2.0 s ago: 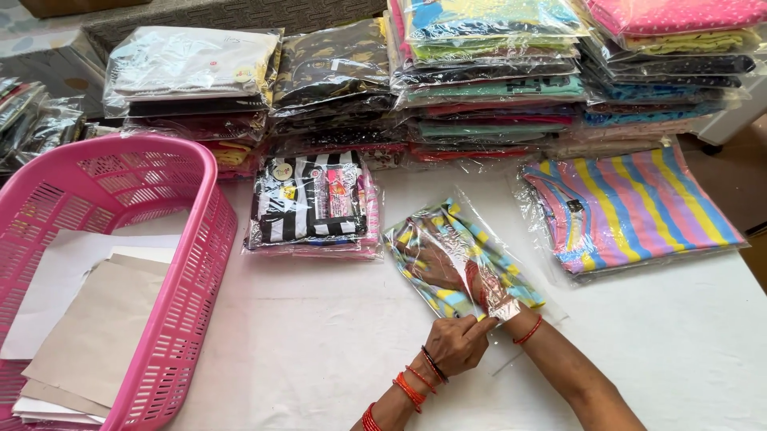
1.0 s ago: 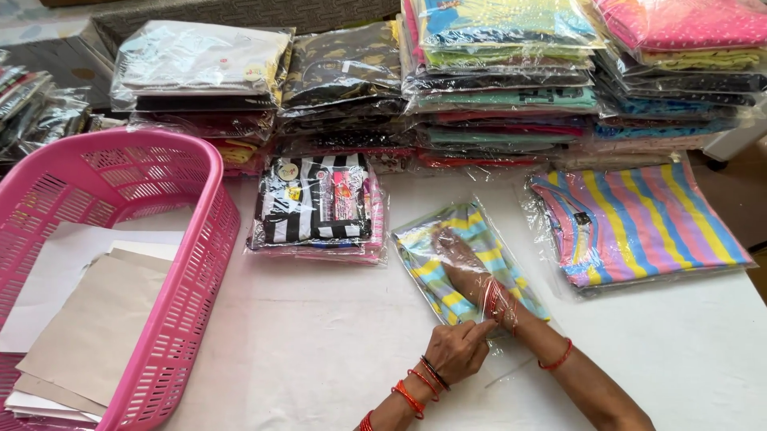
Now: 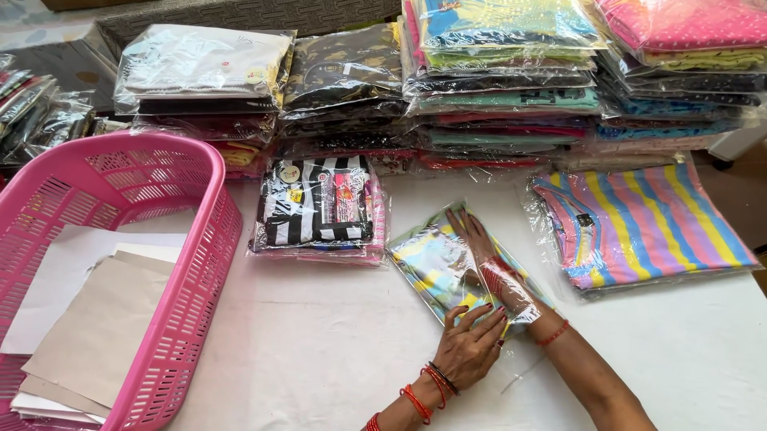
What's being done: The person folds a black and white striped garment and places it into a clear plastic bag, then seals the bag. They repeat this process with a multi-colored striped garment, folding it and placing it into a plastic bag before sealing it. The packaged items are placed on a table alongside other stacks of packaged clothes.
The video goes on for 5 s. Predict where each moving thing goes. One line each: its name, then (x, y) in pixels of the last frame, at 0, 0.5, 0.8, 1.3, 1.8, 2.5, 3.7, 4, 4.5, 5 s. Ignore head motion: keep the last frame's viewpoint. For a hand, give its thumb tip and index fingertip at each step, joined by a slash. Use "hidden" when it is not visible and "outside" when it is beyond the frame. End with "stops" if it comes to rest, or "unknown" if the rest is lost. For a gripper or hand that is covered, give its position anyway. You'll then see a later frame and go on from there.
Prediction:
yellow, blue and grey striped shirt in clear plastic bag: (465, 267) (470, 260) (471, 264) (487, 274) (496, 278) (486, 278) (491, 286) (489, 293) (544, 339) (504, 353)
left hand: (496, 341)/(502, 319) (501, 337)/(513, 312) (506, 341)/(512, 306) (438, 255)/(431, 229) (440, 255)/(434, 228) (495, 306)/(493, 278) (496, 356)/(504, 348) (483, 345)/(493, 340) (467, 273)/(485, 267) (418, 267)/(421, 262)
right hand: (455, 257)/(443, 222) (442, 273)/(433, 247) (428, 307)/(413, 276) (486, 284)/(479, 269) (520, 357)/(501, 328) (506, 379)/(485, 348) (605, 319)/(589, 290) (553, 393)/(555, 326) (667, 266)/(646, 256) (533, 249)/(534, 232)

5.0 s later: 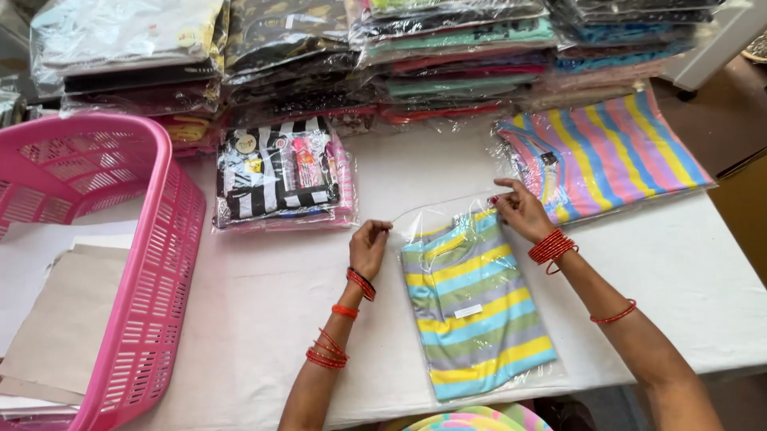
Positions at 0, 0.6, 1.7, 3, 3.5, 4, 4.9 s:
yellow, blue and grey striped shirt in clear plastic bag: (475, 304) (447, 242) (445, 248) (445, 250) (444, 250) (452, 247) (434, 259)
left hand: (385, 232)/(387, 226) (370, 276)/(370, 272) (414, 301)/(425, 274) (401, 316)/(411, 305) (402, 293)/(415, 281) (388, 255)/(384, 230) (407, 337)/(425, 315)
right hand: (495, 201)/(495, 183) (374, 181)/(357, 163) (482, 206)/(477, 185) (478, 209)/(474, 187) (477, 211)/(471, 191) (479, 210)/(474, 189) (460, 244)/(457, 208)

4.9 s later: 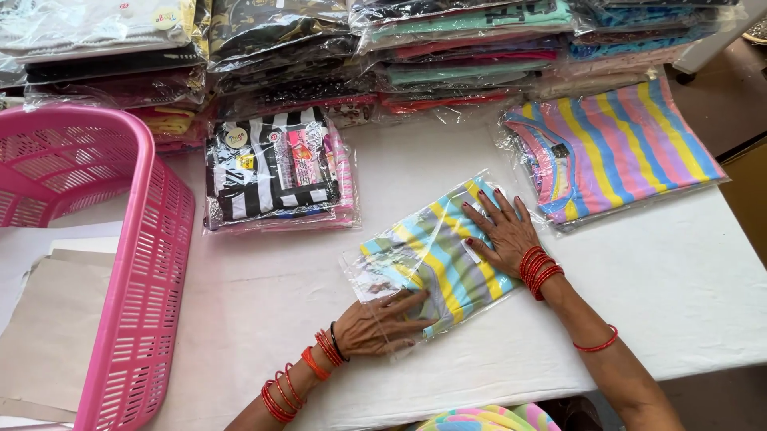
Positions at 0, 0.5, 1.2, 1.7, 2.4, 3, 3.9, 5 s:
yellow, blue and grey striped shirt in clear plastic bag: (441, 260) (460, 255) (462, 234) (464, 231) (452, 218) stops
left hand: (414, 341)/(432, 318) (405, 268)/(416, 253) (420, 257)/(426, 225) (457, 211)/(471, 194) (453, 197)/(438, 160) (439, 236)/(428, 198) (439, 284)/(457, 256) (460, 280)/(467, 256)
right hand: (467, 244)/(465, 206) (465, 340)/(454, 296) (498, 273)/(490, 266) (498, 270)/(493, 264) (494, 270)/(491, 259) (470, 271)/(454, 259) (478, 269)/(473, 263) (490, 259)/(484, 250)

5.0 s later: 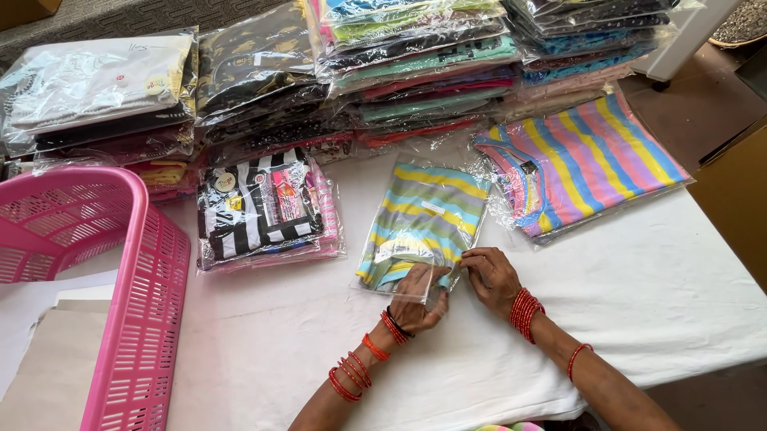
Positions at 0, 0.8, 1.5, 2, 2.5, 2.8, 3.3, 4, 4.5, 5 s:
left hand: (442, 293)/(445, 269) (449, 308)/(462, 292) (385, 270)/(386, 252) (369, 269)/(363, 261) (375, 257)/(374, 262) (367, 262)/(363, 253) (376, 285)/(385, 258) (374, 268)/(376, 240) (418, 281)/(419, 261) (422, 272)/(424, 252)
right hand: (471, 270)/(464, 261) (475, 267)/(465, 260) (454, 275)/(443, 259) (449, 278)/(436, 258) (447, 282)/(435, 261) (446, 283)/(434, 263) (449, 290)/(434, 271) (447, 312)/(442, 304) (442, 312)/(437, 287) (449, 299)/(444, 281)

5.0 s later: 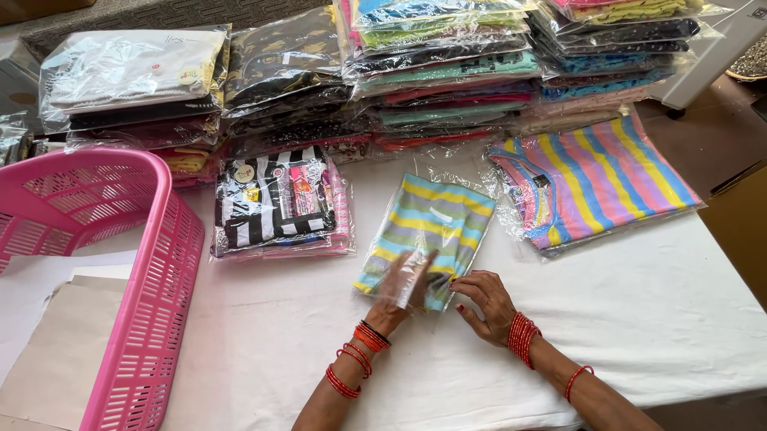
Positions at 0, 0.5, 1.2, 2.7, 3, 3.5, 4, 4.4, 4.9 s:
left hand: (431, 277)/(434, 257) (418, 269)/(421, 243) (442, 288)/(442, 278) (461, 299)/(468, 274) (459, 307)/(460, 269) (367, 322)/(357, 292) (390, 295)/(383, 258) (379, 293)/(376, 249) (376, 297)/(385, 257)
right hand: (457, 305)/(453, 287) (461, 295)/(458, 281) (470, 288)/(467, 276) (485, 275)/(477, 265) (477, 279)/(473, 261) (445, 308)/(440, 271) (458, 334)/(442, 310) (440, 327)/(450, 280) (456, 315)/(448, 289)

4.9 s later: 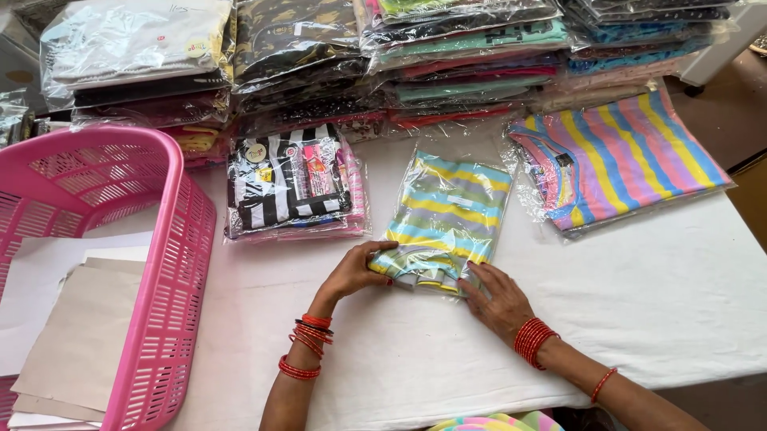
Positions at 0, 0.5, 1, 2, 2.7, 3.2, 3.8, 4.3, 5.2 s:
yellow, blue and grey striped shirt in clear plastic bag: (443, 223) (442, 215) (431, 245) (436, 249) (512, 222) (589, 181) (613, 169) (602, 170) (634, 172)
left hand: (390, 285)/(399, 244) (391, 262)/(392, 245) (392, 297)/(406, 292) (366, 232)/(385, 230) (509, 199)/(504, 162) (520, 140)/(537, 150) (545, 169)/(563, 167) (524, 158)/(556, 164) (520, 159)/(538, 168)
right hand: (472, 303)/(464, 277) (484, 285)/(467, 275) (427, 319)/(413, 306) (504, 237)/(506, 214) (594, 232)/(533, 217) (660, 183)/(656, 166) (660, 141)/(673, 126) (647, 138)/(668, 116) (573, 230)/(578, 177)

